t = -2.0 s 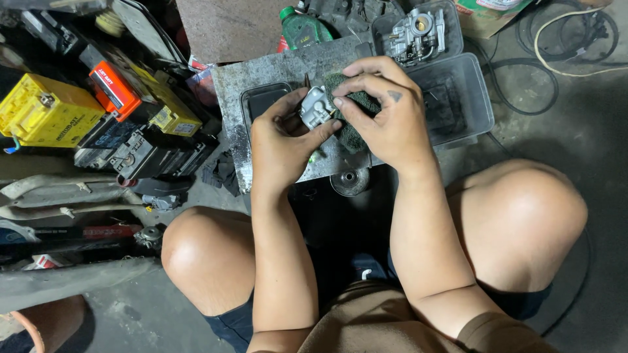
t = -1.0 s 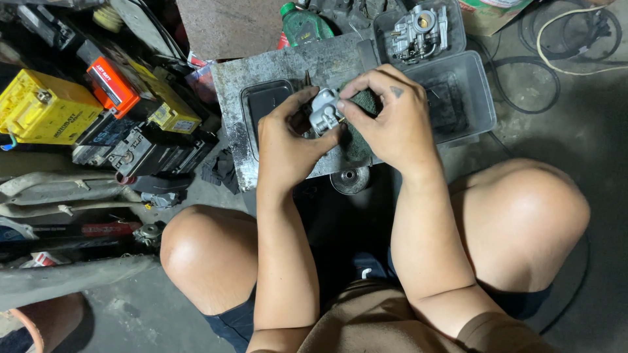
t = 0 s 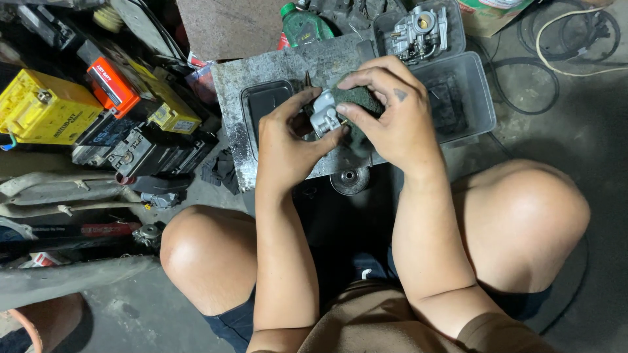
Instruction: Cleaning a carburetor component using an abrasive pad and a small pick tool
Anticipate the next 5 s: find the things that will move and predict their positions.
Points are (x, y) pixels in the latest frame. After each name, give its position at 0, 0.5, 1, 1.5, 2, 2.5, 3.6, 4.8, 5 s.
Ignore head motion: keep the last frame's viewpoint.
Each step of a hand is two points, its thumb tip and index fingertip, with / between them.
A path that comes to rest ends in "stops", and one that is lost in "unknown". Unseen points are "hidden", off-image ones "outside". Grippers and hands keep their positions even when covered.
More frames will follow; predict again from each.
silver carburetor float bowl: (326, 112) (319, 109) (316, 103) (312, 98) (317, 100) (301, 86) (333, 151) (306, 103) (303, 96)
dark green abrasive pad: (357, 105) (339, 100) (348, 104) (347, 98) (347, 99) (327, 96) (364, 161) (346, 115) (348, 113)
left hand: (343, 131)/(323, 93) (339, 120)/(311, 83) (338, 118)/(309, 82) (332, 115)/(302, 77) (338, 116)/(308, 78) (302, 90)/(298, 87) (334, 195)/(341, 111) (335, 114)/(300, 75) (333, 113)/(294, 70)
right hand: (340, 102)/(342, 87) (351, 110)/(326, 82) (341, 119)/(331, 98) (341, 116)/(331, 88) (346, 116)/(333, 82) (323, 122)/(315, 62) (361, 161)/(341, 97) (338, 111)/(325, 104) (342, 96)/(330, 84)

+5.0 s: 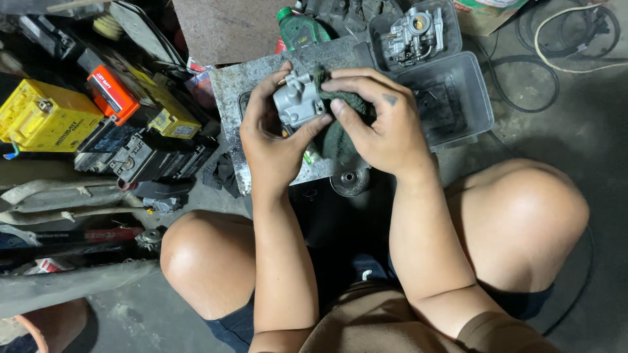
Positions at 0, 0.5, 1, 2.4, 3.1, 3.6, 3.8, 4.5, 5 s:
silver carburetor float bowl: (297, 100) (285, 97) (297, 103) (298, 88) (297, 92) (302, 105) (300, 104) (277, 84) (273, 81)
dark green abrasive pad: (342, 116) (322, 111) (330, 107) (332, 100) (348, 113) (346, 112) (345, 108) (345, 94) (334, 103)
left hand: (328, 116)/(288, 74) (317, 114)/(272, 73) (322, 124)/(285, 81) (291, 111)/(258, 78) (286, 117)/(253, 100) (285, 127)/(259, 105) (284, 121)/(264, 102) (260, 106)/(243, 100) (257, 102)/(240, 99)
right hand: (336, 100)/(324, 87) (325, 119)/(305, 98) (339, 99)/(320, 73) (314, 104)/(315, 67) (332, 104)/(340, 95) (326, 114)/(334, 89) (325, 114)/(335, 96) (337, 83)/(355, 56) (349, 96)/(345, 71)

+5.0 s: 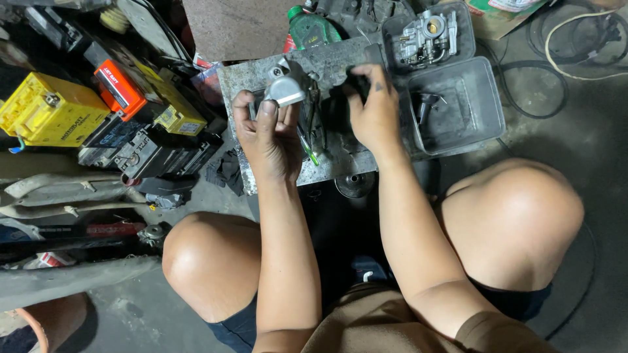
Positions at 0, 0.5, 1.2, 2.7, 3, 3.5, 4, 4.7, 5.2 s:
silver carburetor float bowl: (286, 83) (302, 85) (324, 71) (435, 28) (435, 27) (426, 27) stops
orange carburetor float: hidden hidden hidden hidden (291, 131) hidden hidden (264, 121) (252, 113)
toothbrush with green-tipped handle: (305, 145) (305, 145) (305, 145) (305, 145) (305, 145) (305, 145) (301, 142) (307, 121) (302, 115)
left hand: (270, 104)/(251, 100) (293, 97)/(258, 89) (273, 77)/(253, 70) (293, 70)/(294, 68) (277, 75)/(275, 74) (285, 124)/(274, 128) (278, 133)/(272, 126) (281, 124)/(260, 112) (256, 115)/(248, 105)
right hand: (359, 99)/(356, 74) (350, 66)/(343, 88) (336, 83)/(329, 43) (421, 30)/(447, 13) (414, 34)/(452, 10) (395, 43)/(426, 19) (299, 145)/(302, 138) (317, 142)/(316, 132) (307, 123)/(300, 123)

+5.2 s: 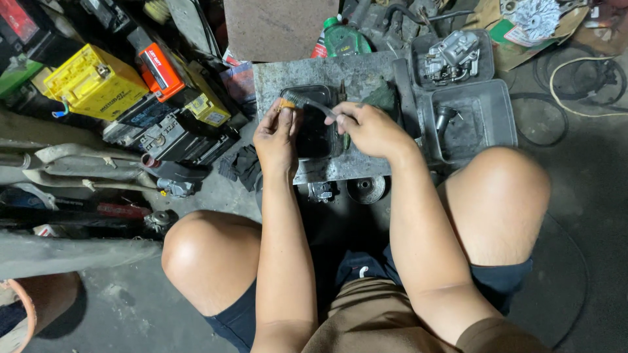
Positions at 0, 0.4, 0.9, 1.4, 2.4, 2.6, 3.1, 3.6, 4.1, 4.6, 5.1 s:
orange carburetor float: (286, 105) (290, 105) (287, 94) (309, 97) (312, 108) (314, 106) (314, 108) (315, 108) (310, 103) stops
toothbrush with green-tipped handle: (331, 114) (335, 110) (339, 110) (345, 102) (347, 107) (349, 104) (351, 106) stops
left hand: (289, 108)/(280, 100) (291, 106)/(282, 97) (302, 106)/(274, 87) (317, 110)/(291, 83) (318, 118)/(303, 86) (321, 116)/(301, 88) (320, 117)/(300, 94) (322, 117)/(303, 93) (318, 115)/(297, 90) stops
right hand: (342, 118)/(333, 118) (344, 116)/(335, 112) (349, 118)/(338, 114) (356, 107)/(345, 105) (358, 109)/(349, 107) (360, 107)/(350, 104) (363, 107)/(352, 106) stops

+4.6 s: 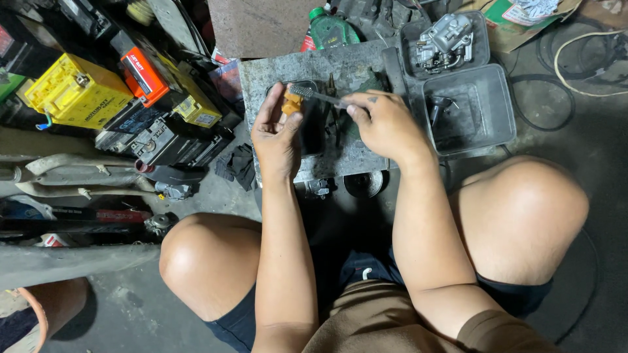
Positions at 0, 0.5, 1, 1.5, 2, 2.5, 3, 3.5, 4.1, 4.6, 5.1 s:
left hand: (301, 113)/(275, 87) (300, 111)/(276, 89) (301, 112)/(273, 88) (293, 113)/(268, 86) (295, 109)/(271, 87) (304, 112)/(277, 90) (312, 114)/(282, 87) (317, 116)/(287, 87) (314, 114)/(291, 91) (316, 112)/(298, 92) (319, 112)/(298, 93)

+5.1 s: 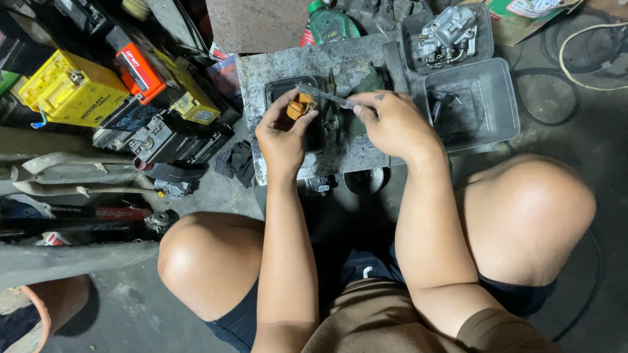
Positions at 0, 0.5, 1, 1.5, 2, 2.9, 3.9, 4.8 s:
dark green abrasive pad: (370, 81) (370, 81) (370, 81) (370, 81) (370, 81) (370, 81) (370, 81) (367, 104)
orange carburetor float: (300, 105) (303, 102) (297, 97) (294, 102) (282, 96) (278, 93) (282, 99) (297, 94)
toothbrush with green-tipped handle: (342, 101) (343, 101) (333, 107) (331, 102) (333, 104) (334, 102) (314, 137) (333, 143)
left hand: (318, 110)/(297, 90) (315, 111)/(295, 90) (300, 104)/(289, 85) (304, 108)/(293, 94) (284, 104)/(272, 89) (276, 103)/(265, 89) (272, 105)/(268, 92) (289, 99)/(280, 85)
right hand: (357, 104)/(349, 102) (355, 106)/(347, 102) (348, 109)/(339, 107) (350, 107)/(341, 106) (352, 109)/(342, 108) (350, 106)/(341, 106) (318, 144)/(318, 124) (380, 96)/(368, 89)

